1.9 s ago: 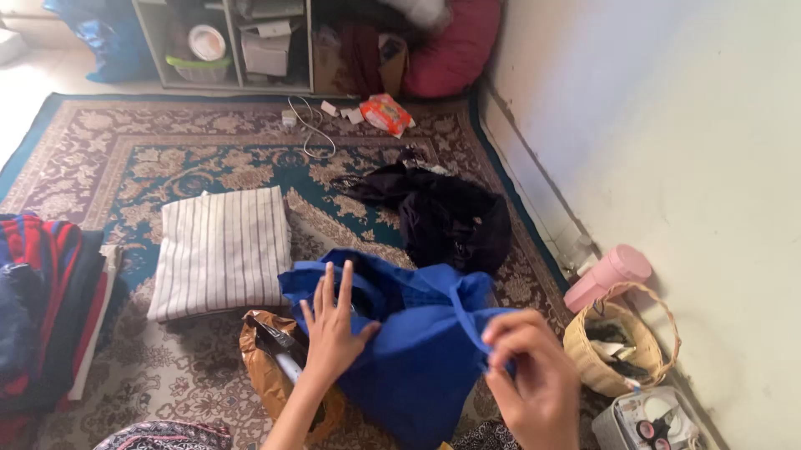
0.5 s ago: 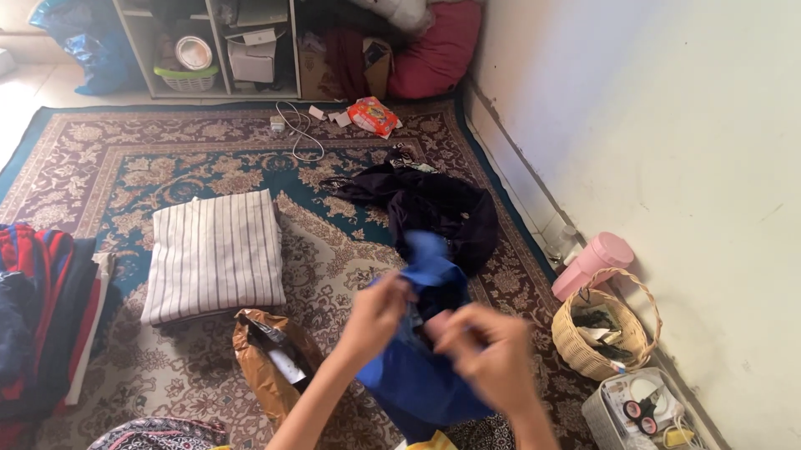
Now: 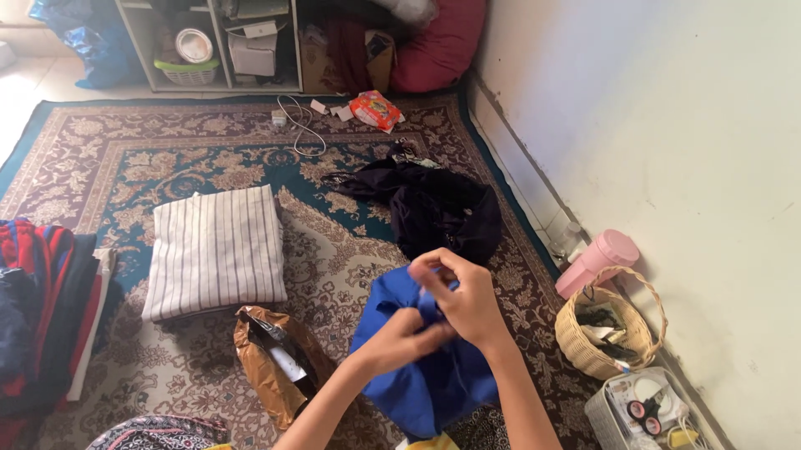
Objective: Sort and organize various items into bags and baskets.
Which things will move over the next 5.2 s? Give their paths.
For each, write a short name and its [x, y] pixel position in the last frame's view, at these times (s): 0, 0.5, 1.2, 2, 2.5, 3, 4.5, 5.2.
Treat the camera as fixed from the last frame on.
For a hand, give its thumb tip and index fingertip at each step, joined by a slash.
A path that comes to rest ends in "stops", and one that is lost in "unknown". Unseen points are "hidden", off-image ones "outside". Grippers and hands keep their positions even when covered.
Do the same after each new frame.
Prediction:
blue fabric tote bag: [422, 352] [414, 348] [422, 344] [421, 341] [416, 343] [416, 342] [428, 342] [424, 323]
left hand: [448, 333]/[444, 340] [411, 347]/[408, 335] [427, 356]/[440, 341] [342, 318]/[349, 335] [425, 313]/[423, 278] [426, 299]/[427, 323] [431, 342]/[435, 334] [406, 325]/[388, 314]
right hand: [412, 271]/[419, 272] [431, 283]/[416, 304] [427, 308]/[420, 316] [546, 327]/[541, 332] [423, 297]/[423, 303] [434, 300]/[430, 294] [437, 301]/[421, 317] [471, 270]/[474, 279]

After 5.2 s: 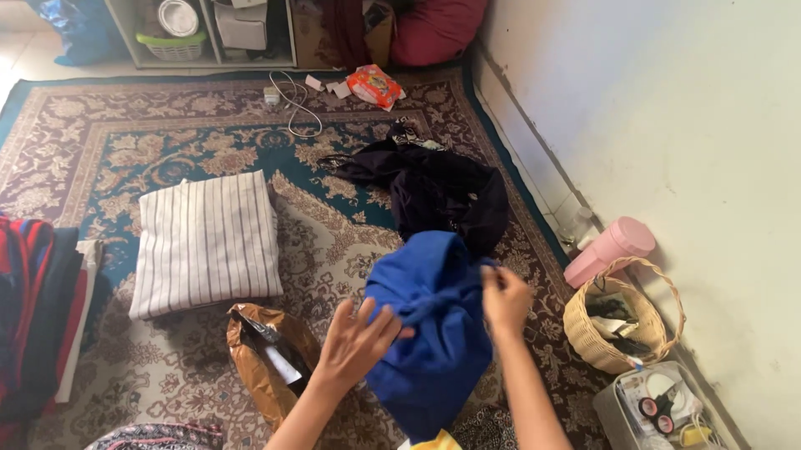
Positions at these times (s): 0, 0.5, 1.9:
blue fabric tote bag: [428, 328] [424, 334] [448, 356]
brown plastic bag: [272, 359] [272, 359] [318, 369]
left hand: [409, 333]/[389, 321] [388, 309]/[387, 315] [333, 399]/[357, 377]
right hand: [479, 269]/[482, 278] [462, 281]/[460, 282] [456, 357]/[464, 349]

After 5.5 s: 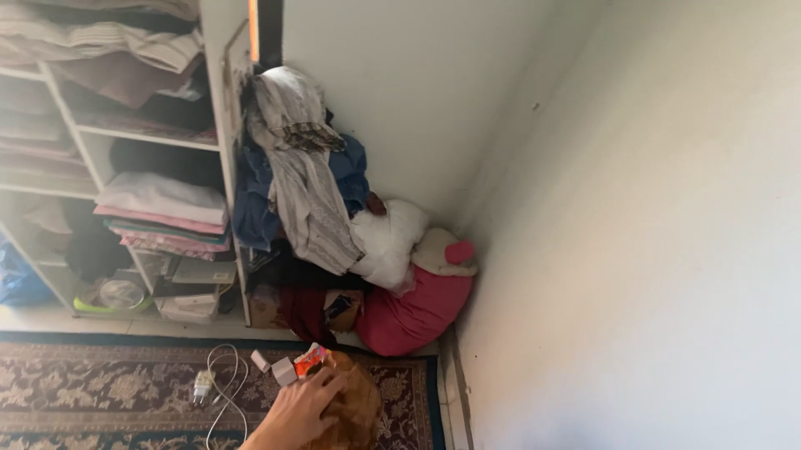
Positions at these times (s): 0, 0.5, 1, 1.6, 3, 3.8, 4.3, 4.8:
blue fabric tote bag: hidden hidden hidden [428, 239] [440, 219] [456, 204] [453, 180] [453, 180]
brown plastic bag: [344, 406] [331, 320] [341, 307] [345, 211] [359, 186] [373, 193] [343, 260] [267, 340]
left hand: [330, 425]/[342, 380] [311, 335]/[319, 309] [324, 316]/[326, 307] [369, 226]/[392, 197] [396, 215]/[399, 181] [370, 227]/[385, 205] [350, 304]/[367, 283] [295, 395]/[310, 376]

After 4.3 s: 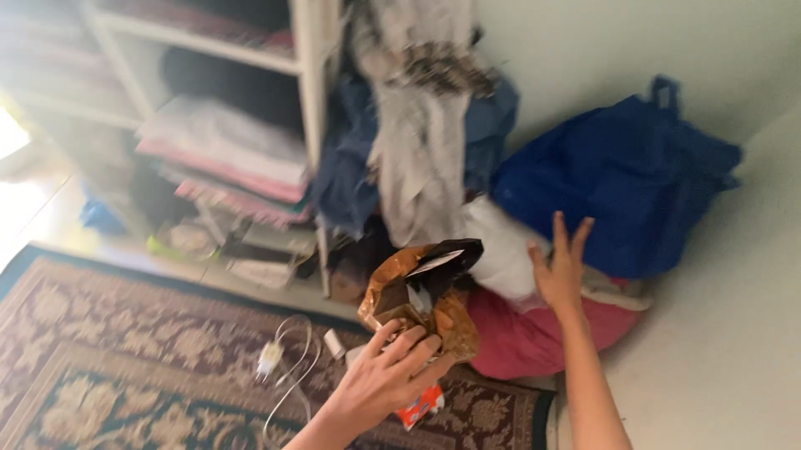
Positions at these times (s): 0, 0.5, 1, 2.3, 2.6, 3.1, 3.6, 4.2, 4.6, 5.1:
brown plastic bag: [419, 297] [289, 391] [156, 438] [216, 359] [195, 349] [201, 352] [255, 384] [290, 380] [295, 390] [297, 391]
white paper scraps: [343, 349] [343, 349] [343, 349] [343, 349] [343, 349] [332, 318] [312, 333] hidden hidden hidden
orange plastic packet: [421, 404] [421, 404] [421, 404] [421, 404] [421, 404] [421, 404] [421, 404] [421, 404] [399, 352] [401, 363]
left hand: [418, 379]/[451, 354] outside outside [171, 406]/[168, 406] [180, 402]/[168, 390] [204, 396]/[206, 375] [231, 416]/[236, 398] [261, 425]/[268, 412] [279, 426]/[282, 412] [287, 427]/[292, 413]
right hand: [525, 247]/[556, 212] [336, 385]/[352, 395] [225, 422]/[234, 405] [288, 400]/[308, 379] [323, 385]/[336, 360] [369, 351]/[338, 315] [325, 338]/[329, 339] [289, 391]/[302, 371] [387, 372]/[396, 334] [417, 371]/[417, 365]

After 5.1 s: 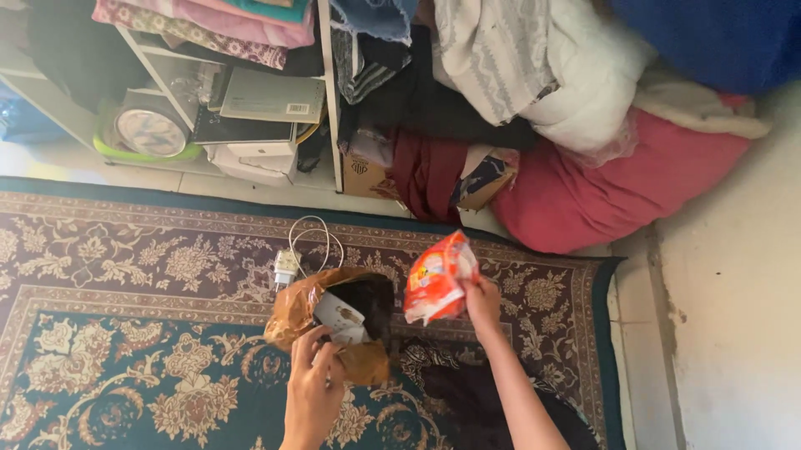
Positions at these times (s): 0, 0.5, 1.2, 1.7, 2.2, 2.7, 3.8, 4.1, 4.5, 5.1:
brown plastic bag: [335, 323] [269, 371] stops
orange plastic packet: [441, 279] [397, 346] [407, 439] outside outside outside hidden hidden hidden hidden
dark purple garment with patterned trim: [501, 406] [501, 406] [501, 406] [501, 406] [501, 406] [501, 406] [486, 403] [579, 368] [508, 330] [582, 345]
left hand: [334, 364]/[336, 347] [331, 353]/[343, 323] outside/[355, 416] outside outside outside outside outside/[481, 387] [205, 310]/[203, 273] unknown
right hand: [462, 283]/[459, 278] [446, 314]/[426, 319] outside/[460, 428] outside outside outside outside/[571, 444] outside outside unknown

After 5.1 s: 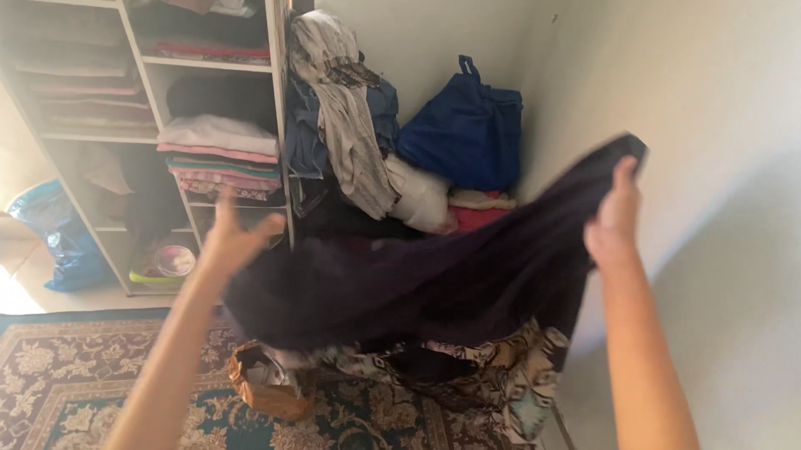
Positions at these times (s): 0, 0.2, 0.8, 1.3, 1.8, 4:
dark purple garment with patterned trim: [438, 294] [461, 272] [514, 273] [431, 311] [455, 291] [561, 284]
left hand: [282, 218]/[230, 173] [405, 260]/[370, 235] [458, 288]/[436, 239] [394, 223]/[401, 199] [368, 271]/[364, 246] [400, 361]/[415, 363]
right hand: [631, 159]/[602, 161] [560, 126]/[551, 121] [495, 148]/[536, 114] [429, 262]/[443, 207] [555, 148]/[553, 136] outside

